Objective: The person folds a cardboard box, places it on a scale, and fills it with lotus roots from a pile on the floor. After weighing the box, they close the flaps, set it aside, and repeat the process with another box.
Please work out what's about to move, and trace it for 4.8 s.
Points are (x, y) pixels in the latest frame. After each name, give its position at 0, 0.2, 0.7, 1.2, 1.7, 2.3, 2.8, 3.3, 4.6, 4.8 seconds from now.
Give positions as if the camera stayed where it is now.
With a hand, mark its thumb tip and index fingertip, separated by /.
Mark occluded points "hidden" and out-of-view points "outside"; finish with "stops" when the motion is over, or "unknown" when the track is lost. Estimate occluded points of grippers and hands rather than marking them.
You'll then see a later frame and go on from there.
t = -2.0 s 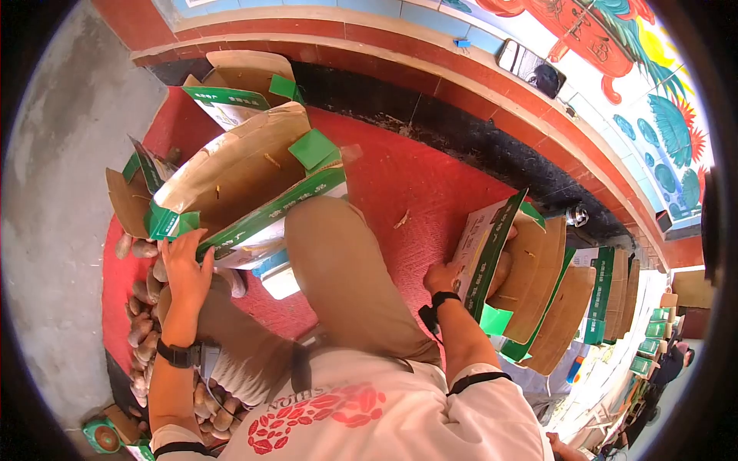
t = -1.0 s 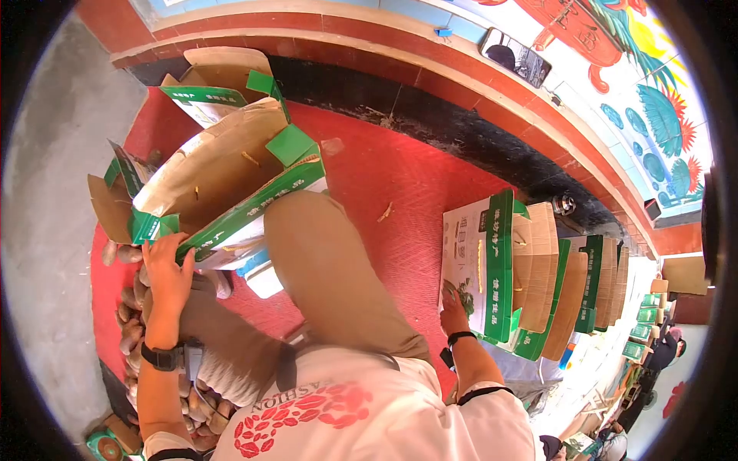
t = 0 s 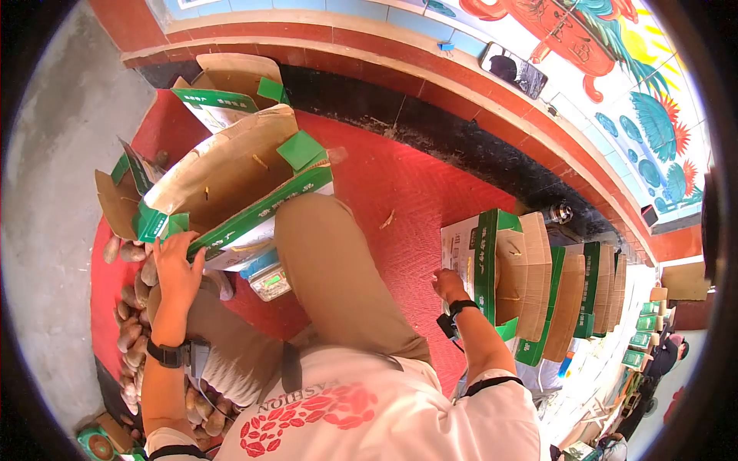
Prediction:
open green and white cardboard box with worn flap: (236, 190) (236, 190) (225, 203) (218, 210) (205, 213) (204, 214) (206, 208) (203, 220) stops
left hand: (199, 252)/(194, 236) (199, 253)/(195, 236) (204, 250)/(195, 234) (209, 255)/(202, 246) (204, 259)/(204, 257) (209, 258)/(201, 256) (151, 273)/(136, 266) (186, 366)/(178, 365) (228, 330)/(223, 320) (228, 340)/(223, 329)
right hand: (433, 283)/(435, 277) (432, 281)/(435, 275) (426, 241)/(428, 233) (271, 169)/(263, 154) (238, 235)/(235, 226) (239, 233)/(235, 229) (238, 233)/(236, 227) (233, 236)/(230, 231) (231, 230)/(222, 226) (232, 232)/(220, 229)

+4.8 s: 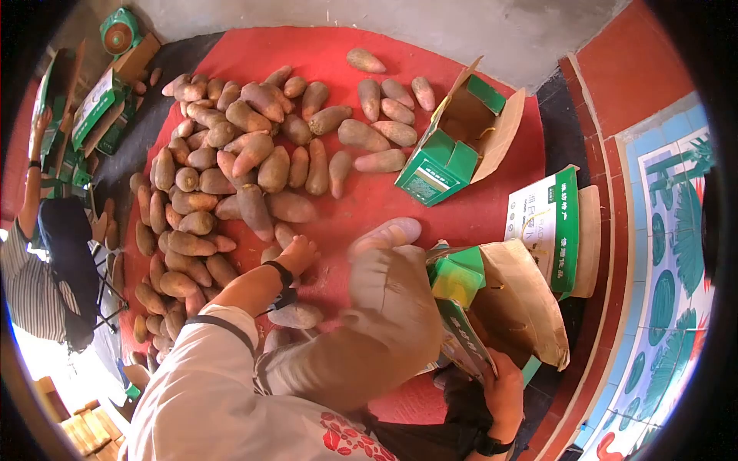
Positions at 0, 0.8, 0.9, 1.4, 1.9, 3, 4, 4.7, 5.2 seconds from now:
open green and white cardboard box with worn flap: (494, 313) (501, 337) (500, 338) (508, 342) (513, 343) (510, 341) stops
brown oblong root: (288, 239) (353, 247) (389, 267) (531, 385) (504, 349) (496, 345) hidden hidden hidden
left hand: (300, 265)/(312, 255) (356, 259)/(355, 208) (386, 276)/(390, 215) (507, 372)/(545, 333) (478, 348)/(506, 315) (473, 343)/(495, 314) (473, 333)/(476, 319) (476, 328)/(472, 314) (475, 310)/(473, 283)

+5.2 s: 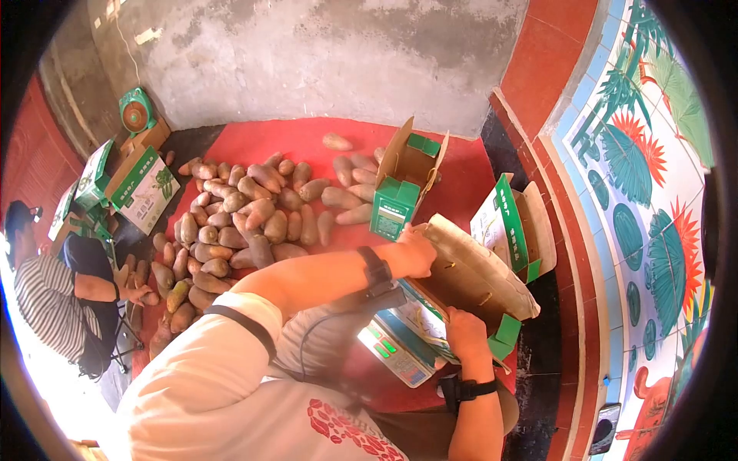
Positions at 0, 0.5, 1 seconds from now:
left hand: (425, 276)/(420, 260) (388, 246)/(390, 240) (296, 285)/(298, 281)

